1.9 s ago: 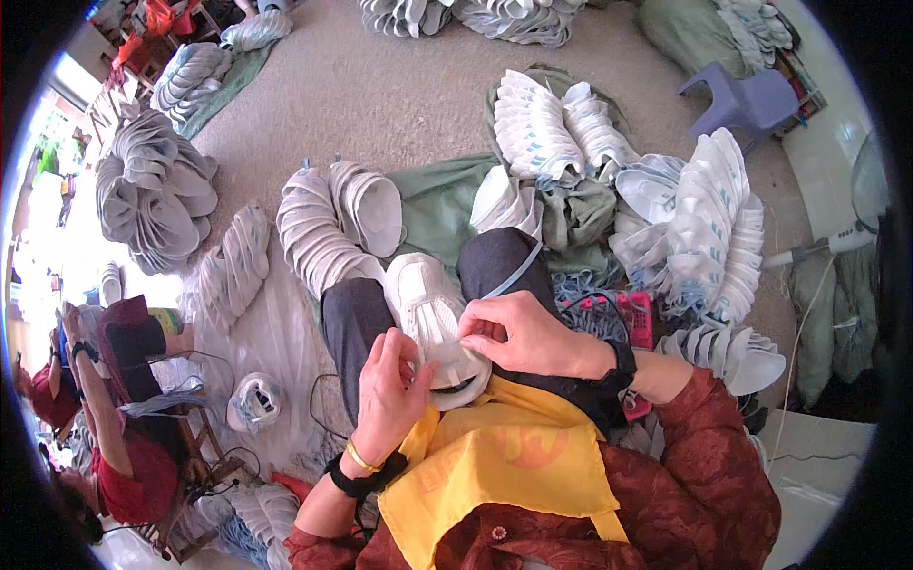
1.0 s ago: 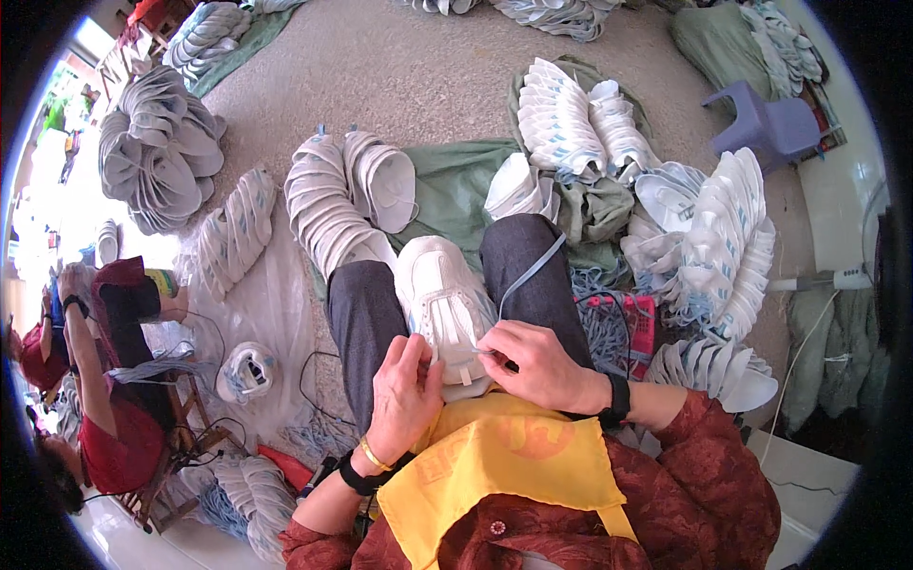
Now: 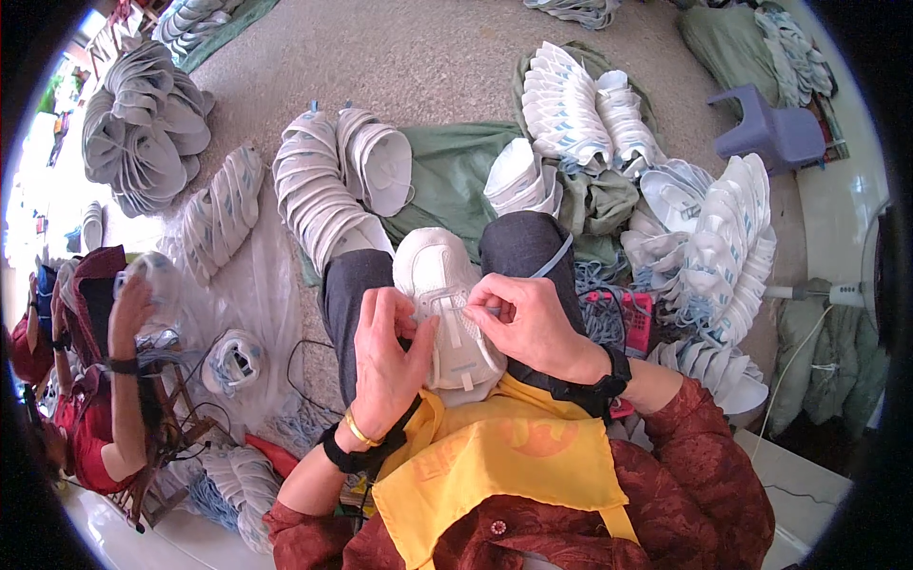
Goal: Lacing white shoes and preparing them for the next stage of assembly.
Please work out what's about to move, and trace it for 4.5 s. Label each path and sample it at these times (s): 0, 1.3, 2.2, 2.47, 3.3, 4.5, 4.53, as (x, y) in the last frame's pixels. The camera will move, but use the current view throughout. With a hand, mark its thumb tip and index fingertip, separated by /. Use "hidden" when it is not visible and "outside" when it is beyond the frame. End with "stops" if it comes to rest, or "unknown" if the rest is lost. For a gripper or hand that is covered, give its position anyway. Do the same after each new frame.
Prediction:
light blue shoelace: (548, 264) (548, 262) (454, 299) (453, 297) (476, 285) (437, 289) (438, 290)
left hand: (429, 325)/(411, 314) (434, 316)/(415, 303) (317, 330)/(315, 332) (345, 332)/(343, 330) (347, 330)/(350, 315) (222, 354)/(218, 345) (222, 355)/(216, 343)
right hand: (465, 310)/(474, 302) (453, 300)/(460, 294) (497, 297)/(493, 287) (500, 285)/(494, 274) (616, 212)/(608, 200) (630, 165)/(623, 150) (634, 161)/(627, 146)

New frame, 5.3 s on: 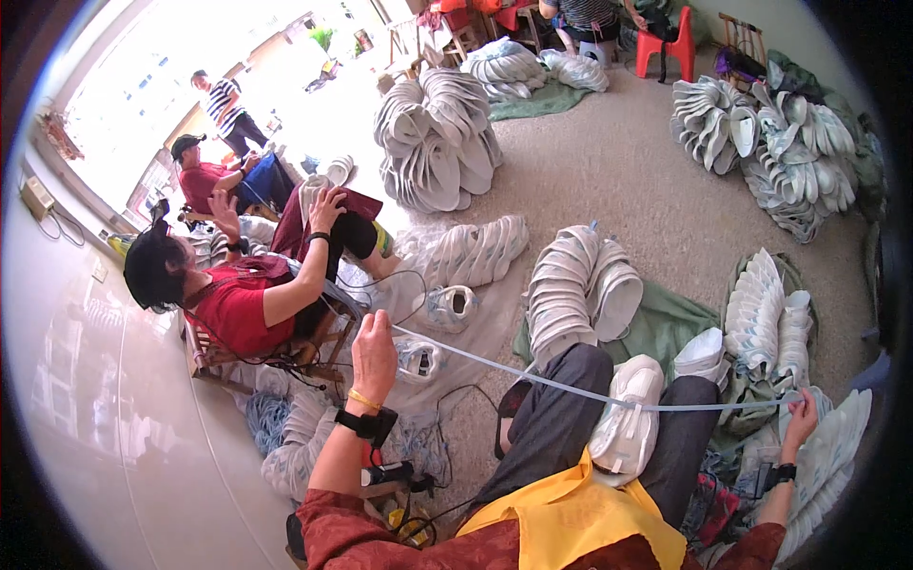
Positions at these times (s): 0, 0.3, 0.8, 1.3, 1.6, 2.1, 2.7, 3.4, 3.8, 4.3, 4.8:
light blue shoelace: (616, 402) (617, 402) (612, 402) (614, 403) (618, 403) (636, 404) (668, 400) (675, 404) (629, 408) stops
left hand: (385, 325)/(386, 322) (383, 318)/(382, 317) (313, 298)/(312, 299) (306, 279)/(305, 276) (258, 261)/(256, 261) (210, 264)/(207, 260) (230, 249)/(222, 236) (260, 212)/(250, 195) (487, 415)/(483, 414) (593, 412)/(592, 407) (596, 407)/(592, 405)
right hand: (801, 400)/(803, 387) (816, 392)/(818, 379) (839, 406)/(842, 394) (851, 422)/(852, 412) unknown

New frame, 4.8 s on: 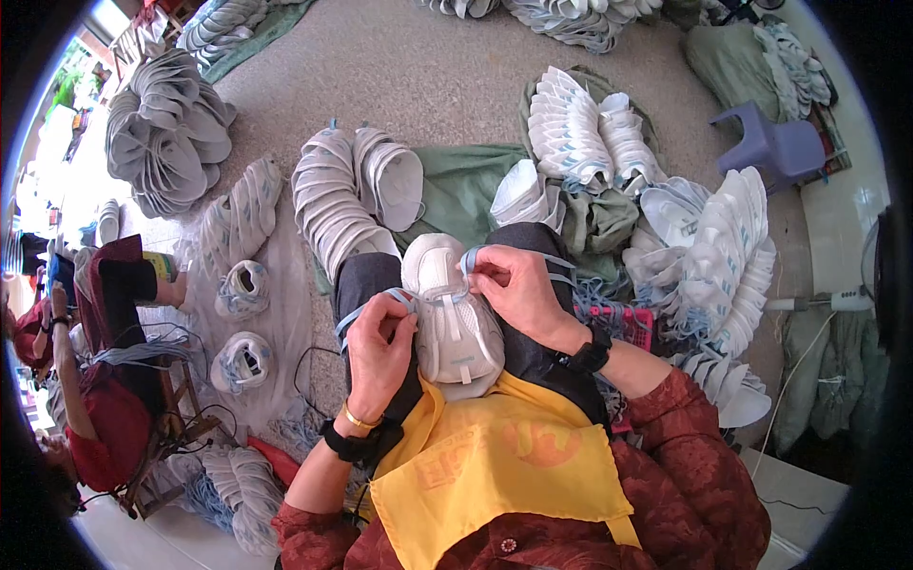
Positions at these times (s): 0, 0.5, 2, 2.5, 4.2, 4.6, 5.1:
left hand: (410, 318)/(402, 320) (414, 315)/(407, 314) (417, 298)/(407, 301) (416, 294)/(402, 294) (446, 296)/(424, 285) (450, 300)/(427, 281) (456, 301)/(434, 286)
right hand: (475, 274)/(464, 265) (473, 271)/(467, 267) (466, 280)/(465, 277) (467, 279)/(469, 268) (467, 303)/(474, 286) (466, 300)/(468, 284) (478, 299)/(475, 284)

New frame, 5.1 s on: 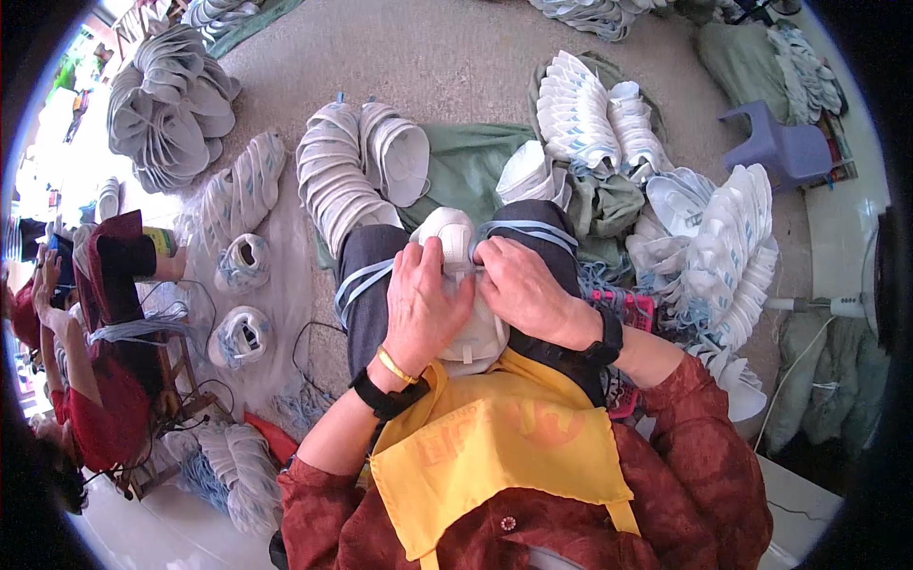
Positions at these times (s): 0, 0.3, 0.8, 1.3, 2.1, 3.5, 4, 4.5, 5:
light blue shoelace: (462, 269) (465, 270) (465, 272) (461, 271) (468, 250) (436, 272) (442, 270) (445, 270) (446, 281)
left hand: (462, 277)/(441, 261) (462, 278)/(440, 263) (464, 280)/(437, 269) (463, 278)/(434, 268) (466, 287)/(472, 271) (441, 296)/(428, 269) (434, 287)/(429, 267) (431, 290)/(433, 269) (430, 296)/(438, 274)
right hand: (484, 276)/(482, 261) (490, 279)/(487, 263) (486, 276)/(487, 269) (483, 274)/(481, 267) (480, 270)/(479, 263) (444, 278)/(443, 256) (452, 273)/(449, 256) (446, 276)/(448, 258) (452, 287)/(454, 268)

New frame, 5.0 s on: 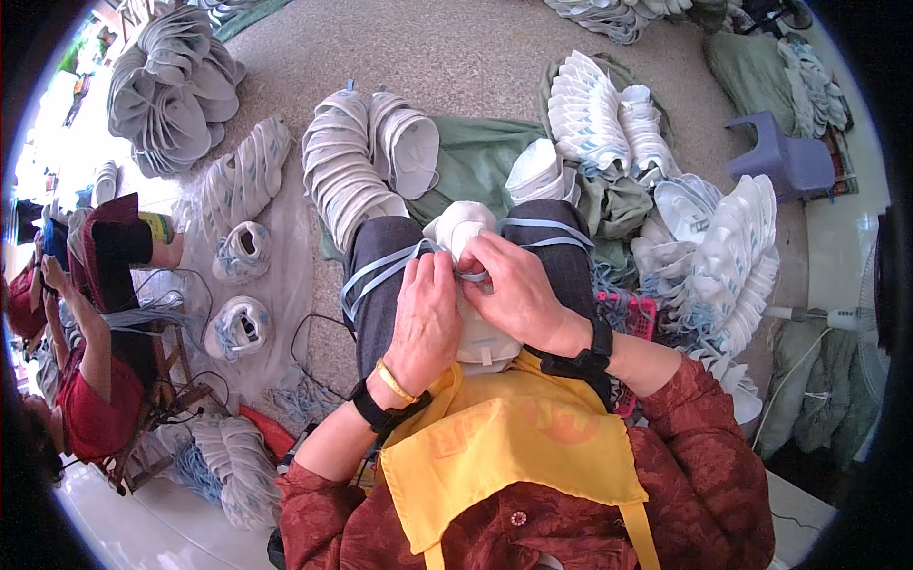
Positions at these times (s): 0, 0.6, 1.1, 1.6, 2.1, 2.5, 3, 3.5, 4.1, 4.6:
light blue shoelace: (462, 276) (458, 278) (456, 276) (472, 276) (493, 281) (492, 268) (491, 265) (490, 269) (475, 258) (633, 160)
left hand: (444, 291)/(455, 269) (444, 288)/(448, 270) (446, 278)/(444, 269) (444, 281)/(442, 269) (483, 308)/(491, 298) (485, 294)/(480, 295) (487, 292)/(486, 296) (493, 297)/(489, 302) (470, 287)/(460, 249) (469, 282)/(455, 243)
right hand: (467, 282)/(470, 263) (475, 289)/(472, 280) (465, 287)/(469, 271) (501, 318)/(506, 305) (531, 316)/(531, 314) (522, 278)/(504, 270) (501, 277)/(500, 268) (495, 288)/(494, 282) (487, 253)/(493, 248) unknown

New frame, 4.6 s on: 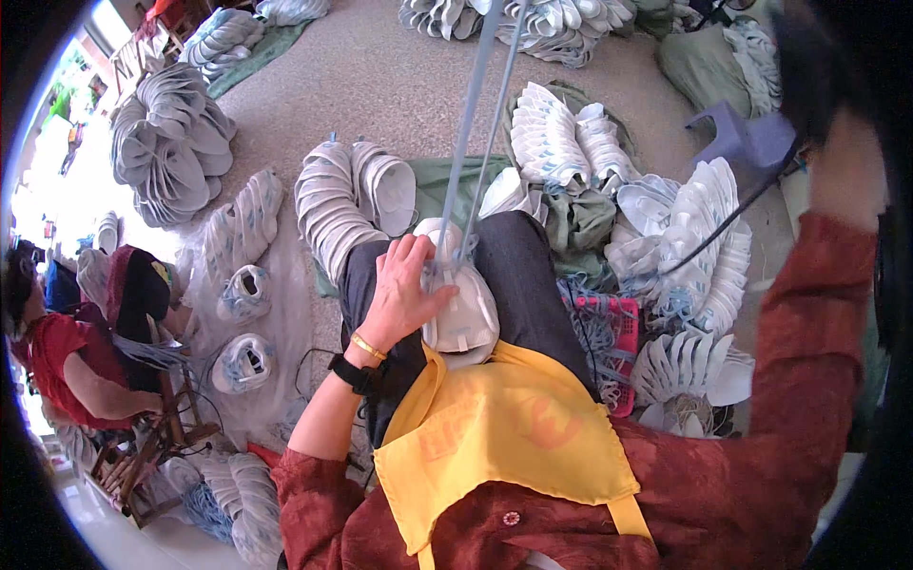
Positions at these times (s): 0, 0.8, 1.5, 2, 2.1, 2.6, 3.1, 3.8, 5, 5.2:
light blue shoelace: (471, 128) (594, 184) (443, 312) (432, 303) (433, 303) (447, 284) (444, 291) (447, 295) (455, 284) (453, 284)
left hand: (447, 290)/(431, 257) (477, 278)/(470, 270) (390, 424)/(382, 415) (268, 413)/(269, 420) (299, 404)/(299, 404) (430, 281)/(423, 274) (419, 287)/(414, 282) (423, 286)/(415, 284) (436, 301)/(426, 290) (439, 306)/(427, 301)

